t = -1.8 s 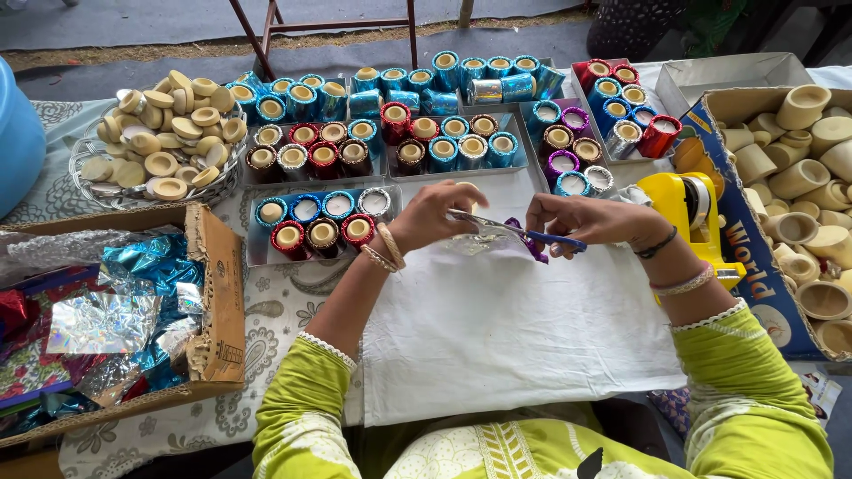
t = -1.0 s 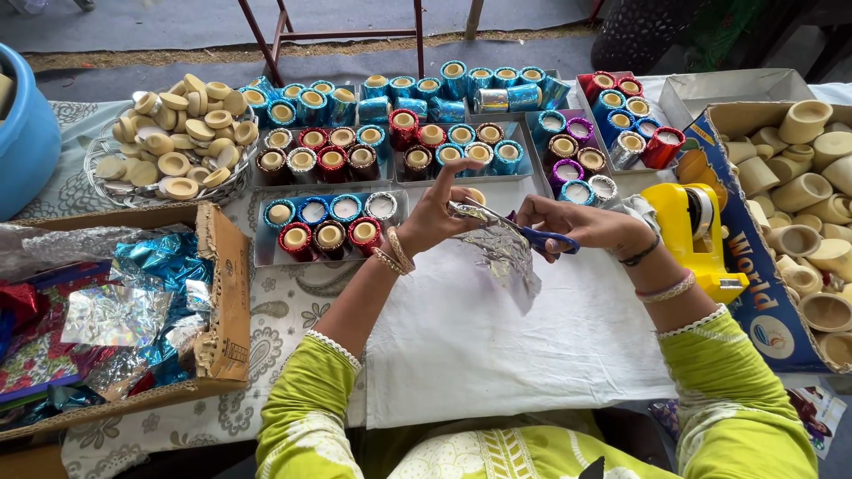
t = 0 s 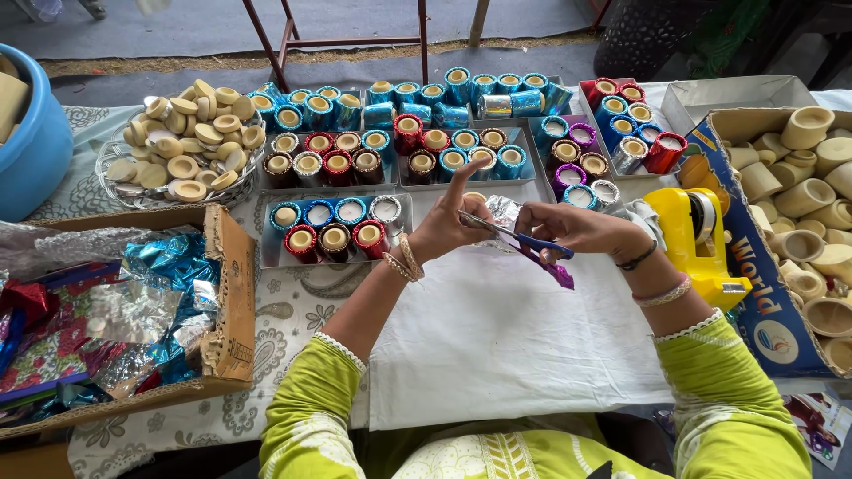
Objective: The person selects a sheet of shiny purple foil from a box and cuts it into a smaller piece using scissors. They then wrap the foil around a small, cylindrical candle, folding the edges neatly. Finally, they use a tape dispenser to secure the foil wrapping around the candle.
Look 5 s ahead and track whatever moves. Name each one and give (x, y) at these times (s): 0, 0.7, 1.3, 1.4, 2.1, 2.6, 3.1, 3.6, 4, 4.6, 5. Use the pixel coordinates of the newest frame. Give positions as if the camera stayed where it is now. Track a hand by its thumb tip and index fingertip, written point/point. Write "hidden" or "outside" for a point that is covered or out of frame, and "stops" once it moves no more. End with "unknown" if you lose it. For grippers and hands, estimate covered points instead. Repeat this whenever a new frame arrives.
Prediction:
blue-handled scissors: (516, 237) (614, 245) (653, 272) (666, 269) (664, 263) (659, 250) (654, 269) (663, 257) stops
small purple foil piece with silver back: (498, 218) (497, 226) (515, 221) (515, 227) (538, 248) (562, 258) (542, 254) (494, 212) (465, 212) (493, 197) (500, 203)
larger purple foil sheet: (549, 267) (551, 210) (569, 225) (568, 229) (590, 255) (616, 270) (599, 295) stops
left hand: (496, 239)/(486, 160) (492, 221)/(495, 200) (534, 267)/(534, 264) (542, 275)/(542, 268) (561, 313)/(569, 283) (606, 323)/(594, 310) (522, 263)/(508, 252) (484, 216)/(474, 208) (458, 197)/(453, 184) (444, 206)/(456, 188) (457, 212)/(456, 202)
right hand: (539, 264)/(519, 236) (596, 274)/(600, 245) (611, 306)/(623, 274) (614, 299)/(631, 271) (607, 300)/(602, 264) (612, 282)/(609, 246) (623, 294)/(607, 262) (558, 266)/(562, 214) (500, 216)/(490, 198) (528, 207)/(520, 185) (522, 198)/(515, 185)

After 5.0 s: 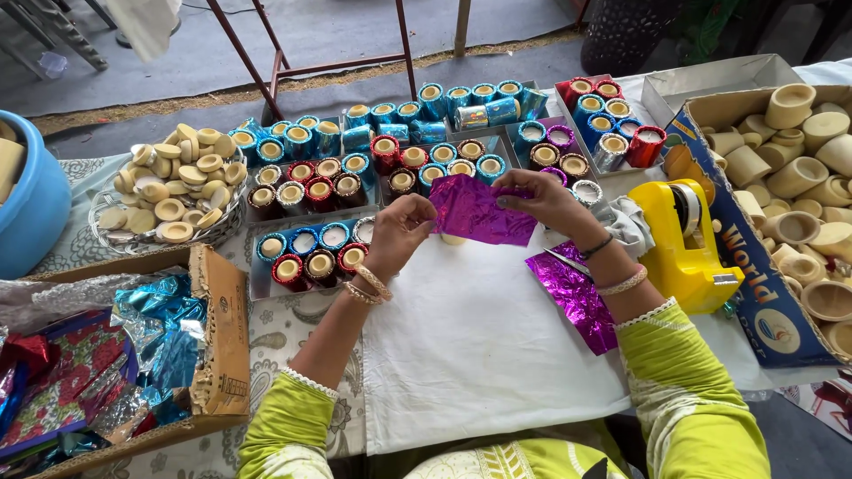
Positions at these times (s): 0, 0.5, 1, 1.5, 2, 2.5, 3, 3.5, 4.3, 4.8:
small purple foil piece with silver back: (479, 212) (460, 231) (480, 275) (491, 258) (495, 264) (478, 258) (473, 260) (464, 258) (455, 263) (467, 244)
left hand: (438, 225)/(435, 215) (430, 232)/(426, 222) (433, 277)/(438, 280) (442, 259)/(440, 257) (468, 270)/(471, 255) (468, 252)/(477, 251) (464, 232)/(464, 222) (457, 229)/(458, 215) (451, 221)/(449, 222) (446, 246)/(444, 223)
right hand: (500, 205)/(492, 192) (492, 228)/(487, 223) (495, 234)/(492, 216) (494, 229)/(479, 214) (477, 231)/(476, 212) (492, 240)/(479, 207) (480, 231)/(474, 217) (480, 216)/(474, 214) (470, 230)/(464, 222) (489, 210)/(488, 209)

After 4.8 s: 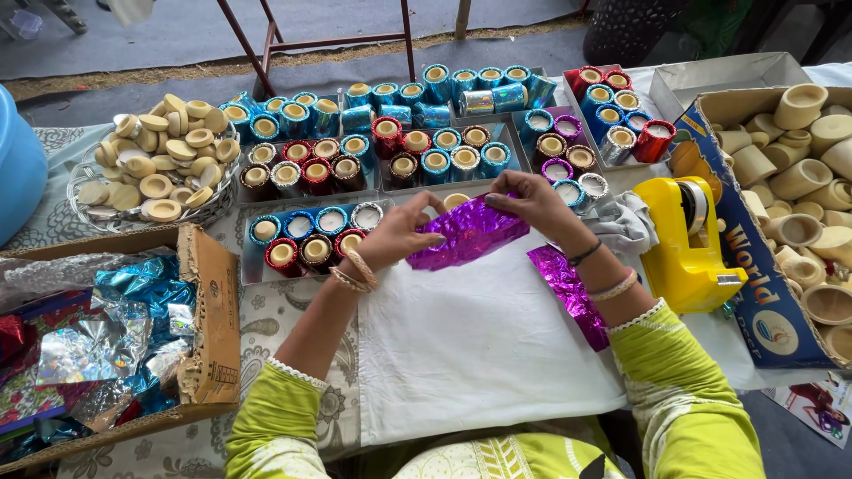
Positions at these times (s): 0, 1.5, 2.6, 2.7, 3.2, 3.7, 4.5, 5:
small purple foil piece with silver back: (466, 233) (475, 273) (485, 275) (482, 278) (485, 255) (481, 260) stops
cream cylindrical candle holder: (457, 204) (457, 204) (457, 204) (454, 216) (483, 209) (476, 238) (480, 244) (478, 256)
left hand: (445, 234)/(443, 211) (420, 260)/(436, 259) (463, 299)/(493, 274) (465, 301)/(494, 271) (486, 287)/(472, 235) (482, 265)/(476, 219) (474, 248)/(480, 231) (475, 249)/(477, 237)
right hand: (490, 200)/(489, 199) (501, 263)/(483, 244) (469, 223)/(471, 183) (459, 231)/(458, 193) (483, 225)/(490, 193) (477, 255)/(486, 218) (490, 215)/(494, 204) (489, 240)/(490, 234)

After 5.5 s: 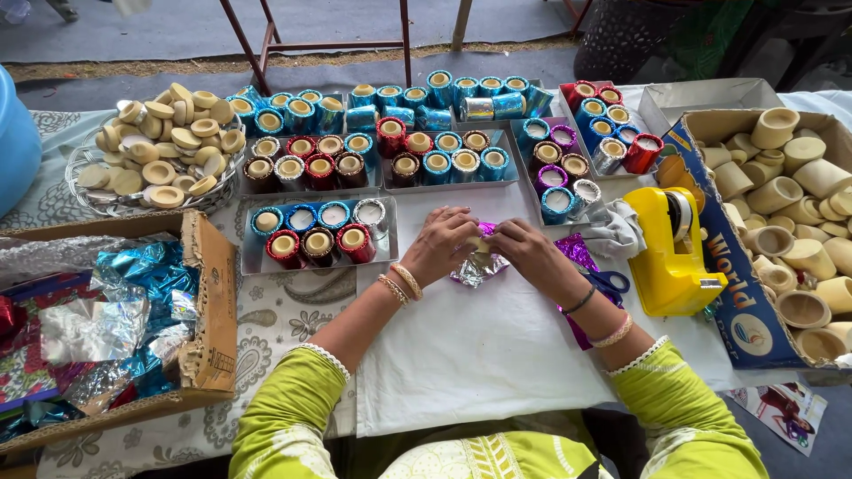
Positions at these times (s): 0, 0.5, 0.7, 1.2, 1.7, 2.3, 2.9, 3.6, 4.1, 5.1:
small purple foil piece with silver back: (479, 258) (480, 257) (481, 255) (480, 247) (483, 239) (486, 240) (487, 241) (487, 244) (491, 243) (485, 235)
left hand: (472, 247)/(478, 232) (473, 246)/(479, 235) (473, 246)/(479, 235) (471, 244)/(476, 235) (475, 243)/(475, 233) (470, 228)/(477, 221) (466, 232)/(478, 228) (477, 248)/(476, 233) (479, 253)/(484, 239) (473, 248)/(475, 235)
right hand: (495, 253)/(487, 241) (500, 246)/(494, 232) (510, 241)/(511, 234) (484, 279)/(482, 267) (495, 235)/(498, 226) (490, 228)/(496, 221) (490, 232)/(482, 222) (489, 241)/(484, 219) (492, 239)/(486, 217) (744, 270)/(748, 267)

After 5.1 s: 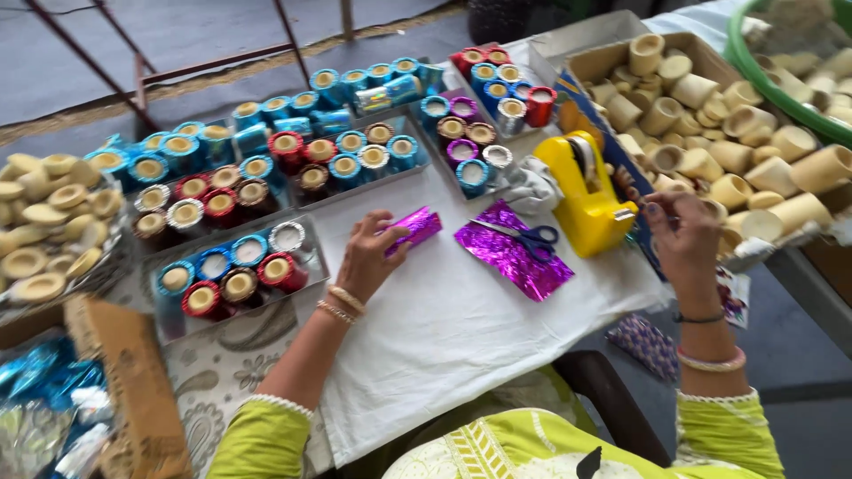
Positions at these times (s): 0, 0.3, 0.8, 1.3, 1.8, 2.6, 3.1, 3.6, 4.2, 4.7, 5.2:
right hand: (653, 203)/(655, 199) (635, 202)/(637, 199) (620, 209)/(625, 203) (630, 222)/(643, 209) (638, 229)/(637, 227) (543, 224)/(541, 216) (414, 229)/(411, 223) (409, 231)/(409, 221) (422, 210)/(416, 202) (416, 221)/(412, 215) (409, 232)/(406, 220)

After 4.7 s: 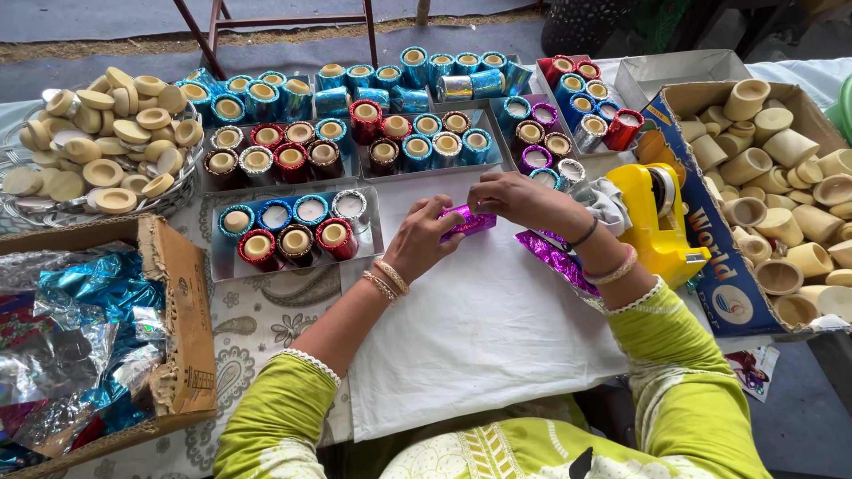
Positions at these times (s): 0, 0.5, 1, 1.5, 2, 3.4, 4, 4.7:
right hand: (477, 211)/(473, 205) (466, 221)/(465, 209) (473, 217)/(476, 208) (469, 217)/(471, 201) (482, 210)/(469, 199) (473, 213)/(465, 202) (469, 218)/(462, 204) (575, 157)/(574, 147)

